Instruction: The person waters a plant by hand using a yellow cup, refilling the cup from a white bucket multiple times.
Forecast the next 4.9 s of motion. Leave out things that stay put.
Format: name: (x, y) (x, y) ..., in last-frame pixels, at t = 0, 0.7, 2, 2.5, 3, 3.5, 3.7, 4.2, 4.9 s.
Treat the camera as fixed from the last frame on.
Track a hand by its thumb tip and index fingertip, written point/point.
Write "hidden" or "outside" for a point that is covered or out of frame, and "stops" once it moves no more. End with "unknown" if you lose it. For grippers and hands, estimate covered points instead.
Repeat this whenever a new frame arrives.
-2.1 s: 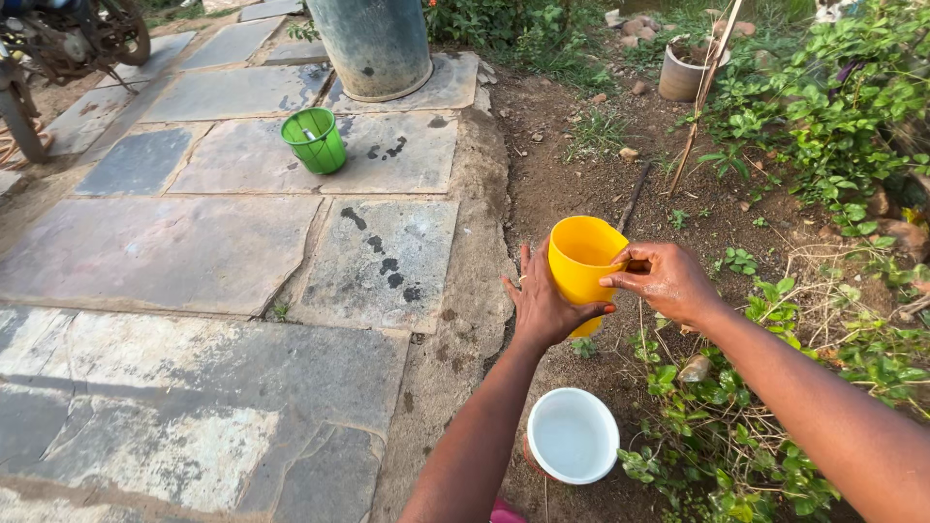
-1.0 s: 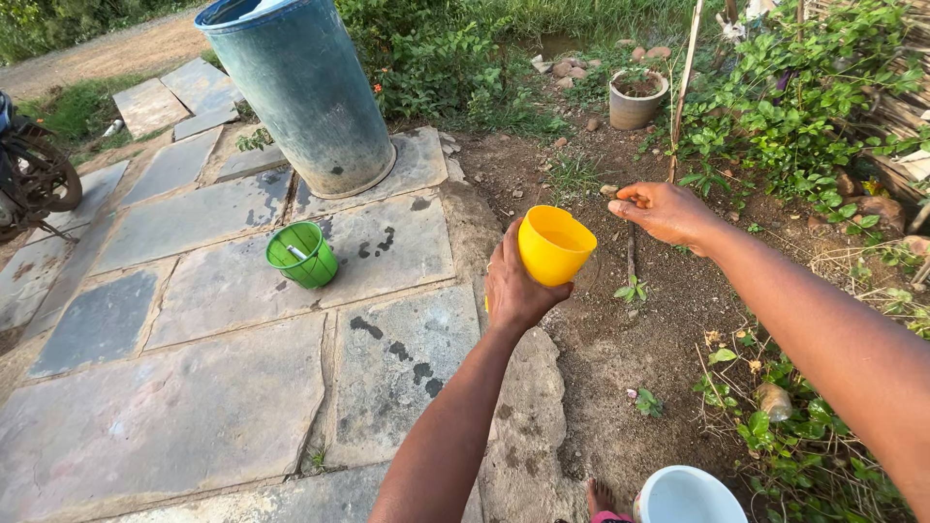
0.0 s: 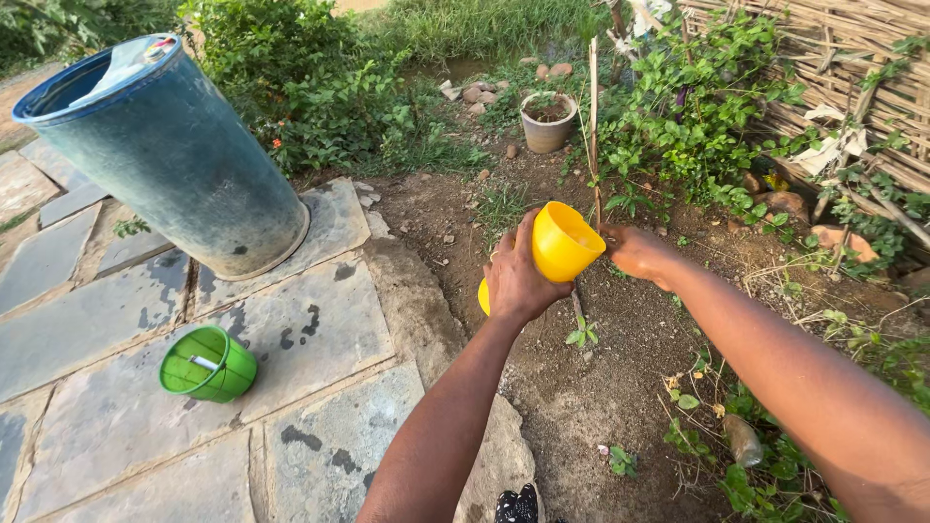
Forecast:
yellow plastic cup: (557, 250) (571, 212) (559, 200) (557, 204) (552, 209) (547, 213) (546, 214) (545, 218) (541, 222)
left hand: (568, 291)/(534, 210) (579, 246)/(565, 167) (575, 227)/(569, 158) (572, 233)/(569, 161) (567, 239)/(567, 167) (567, 243)/(567, 174) (565, 244)/(566, 174) (564, 246)/(566, 177) (559, 251)/(563, 181)
right hand: (608, 255)/(599, 224) (608, 209)/(608, 206) (598, 213)/(593, 204) (594, 206)/(589, 212) (595, 206)/(590, 220) (590, 218)/(584, 222) (588, 217)/(581, 223) (589, 222)/(581, 234) (586, 226)/(582, 231)

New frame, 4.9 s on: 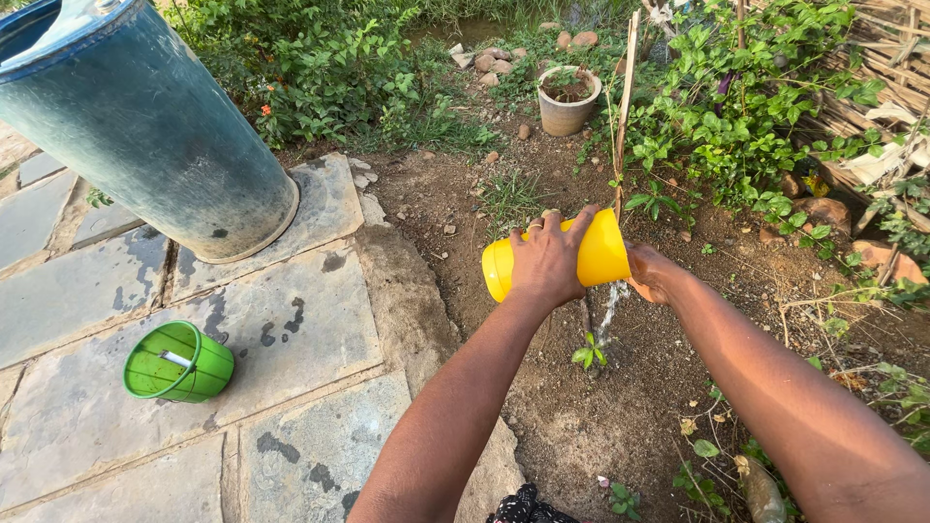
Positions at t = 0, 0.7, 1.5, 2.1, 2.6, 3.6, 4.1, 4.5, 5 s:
yellow plastic cup: (559, 254) (553, 271) (554, 282) (557, 283) (555, 280) (548, 255) (553, 255) stops
left hand: (579, 293)/(593, 204) (572, 312)/(590, 220) (575, 325)/(599, 227) (579, 325)/(601, 224) (576, 317)/(600, 225) (569, 276)/(598, 197) (573, 274)/(605, 201) (578, 281)/(609, 205) (577, 276)/(613, 204)
right hand: (613, 247)/(606, 250) (610, 258)/(611, 258) (618, 265)/(613, 274) (616, 268)/(613, 272) (611, 263)/(607, 267) (602, 241)/(598, 245) (612, 226)/(603, 234) stops

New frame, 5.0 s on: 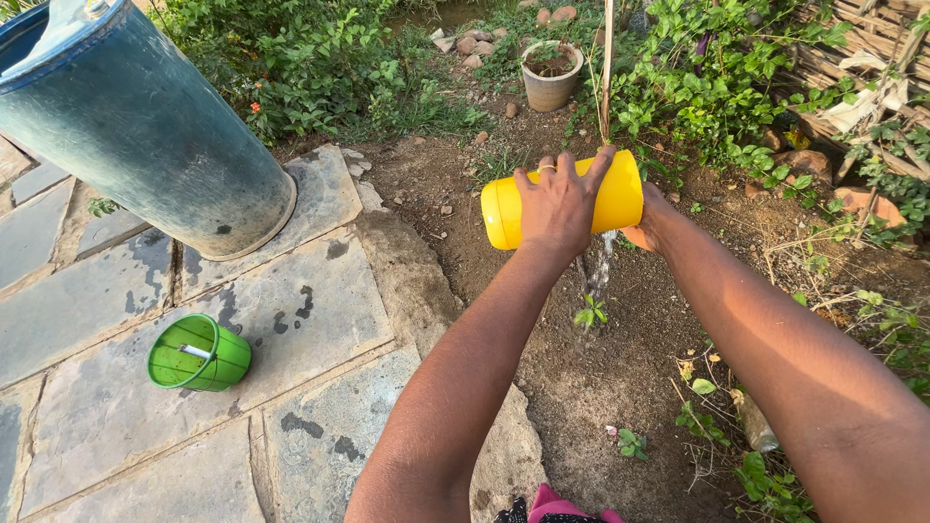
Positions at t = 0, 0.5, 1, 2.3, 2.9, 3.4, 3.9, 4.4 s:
left hand: (580, 216)/(610, 143) (584, 220)/(615, 145) (588, 214)/(619, 145) (594, 213)/(629, 148) stops

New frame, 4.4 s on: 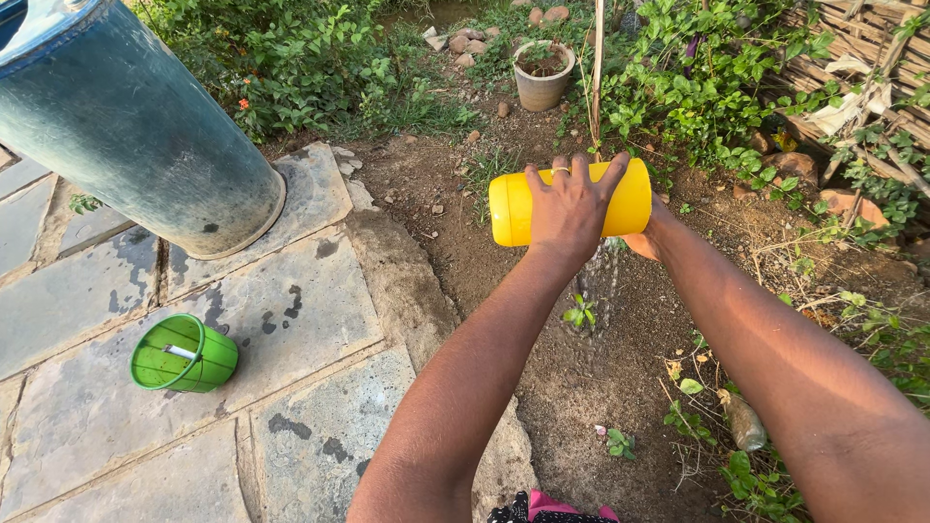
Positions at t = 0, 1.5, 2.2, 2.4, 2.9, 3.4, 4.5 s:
yellow plastic cup: (570, 202) (573, 198) (577, 196) (576, 196) (575, 195) (576, 195) (556, 328)
left hand: (589, 214)/(626, 150) (593, 209)/(632, 147) (593, 208)/(636, 146) (596, 205)/(637, 145) (596, 207)/(638, 146) (598, 212)/(641, 149) (587, 366)/(513, 280)
right hand: (602, 174)/(581, 178) (605, 171)/(585, 173) (613, 167)/(590, 169) (613, 169)/(591, 172) (609, 175)/(592, 173) (613, 173)/(593, 171) (563, 316)/(555, 281)

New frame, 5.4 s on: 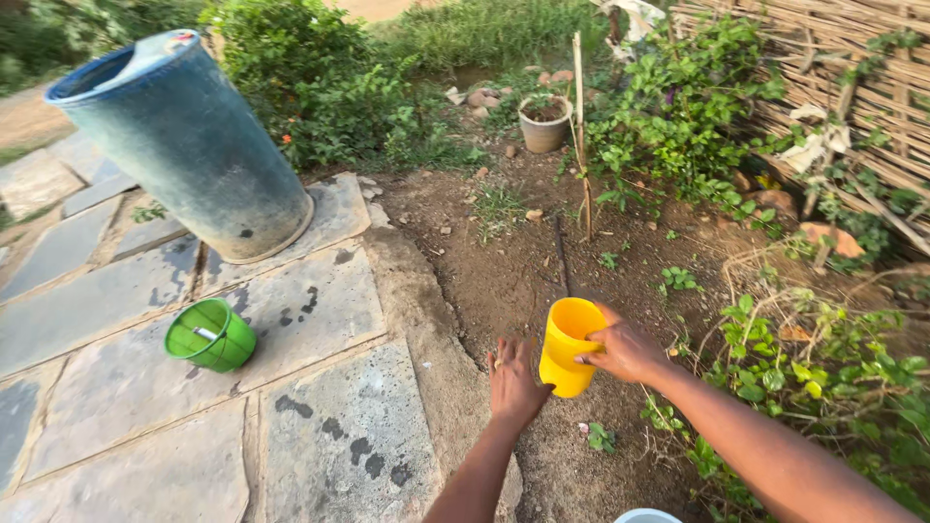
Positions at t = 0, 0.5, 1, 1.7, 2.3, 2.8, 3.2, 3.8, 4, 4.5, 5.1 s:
yellow plastic cup: (573, 347) (634, 389) (672, 431) outside outside outside outside outside outside stops
left hand: (551, 390)/(529, 338) (615, 443)/(574, 386) (639, 503)/(572, 450) outside outside outside outside outside outside outside outside
right hand: (580, 363)/(588, 343) (646, 408)/(649, 377) (683, 456)/(682, 419) outside outside outside outside outside outside stops

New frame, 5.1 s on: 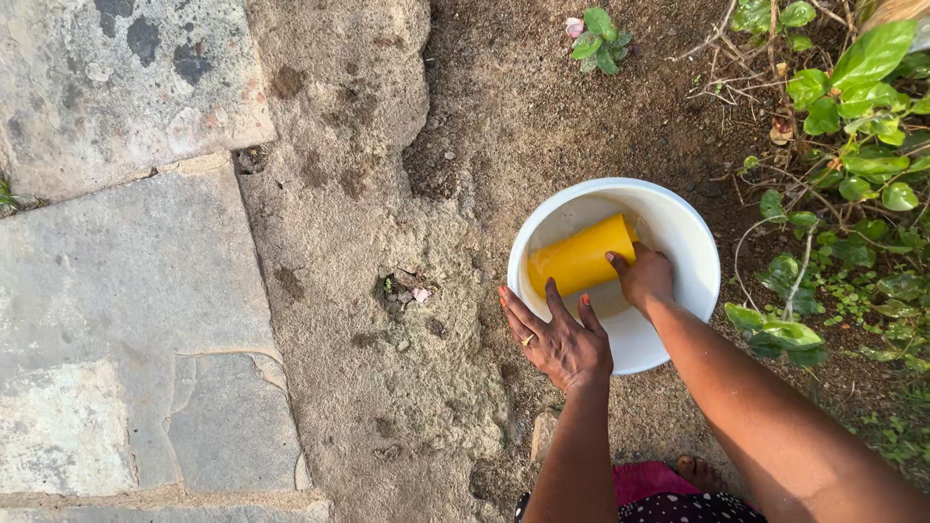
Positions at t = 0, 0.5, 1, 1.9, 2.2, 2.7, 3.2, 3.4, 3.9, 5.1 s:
yellow plastic cup: (581, 256) (595, 273) (638, 316) hidden hidden hidden hidden hidden hidden hidden
left hand: (581, 297)/(544, 280) (597, 306)/(537, 274) (587, 472)/(509, 390) unknown
right hand: (607, 255)/(625, 248) (612, 299)/(621, 285) (659, 360)/(658, 331) unknown

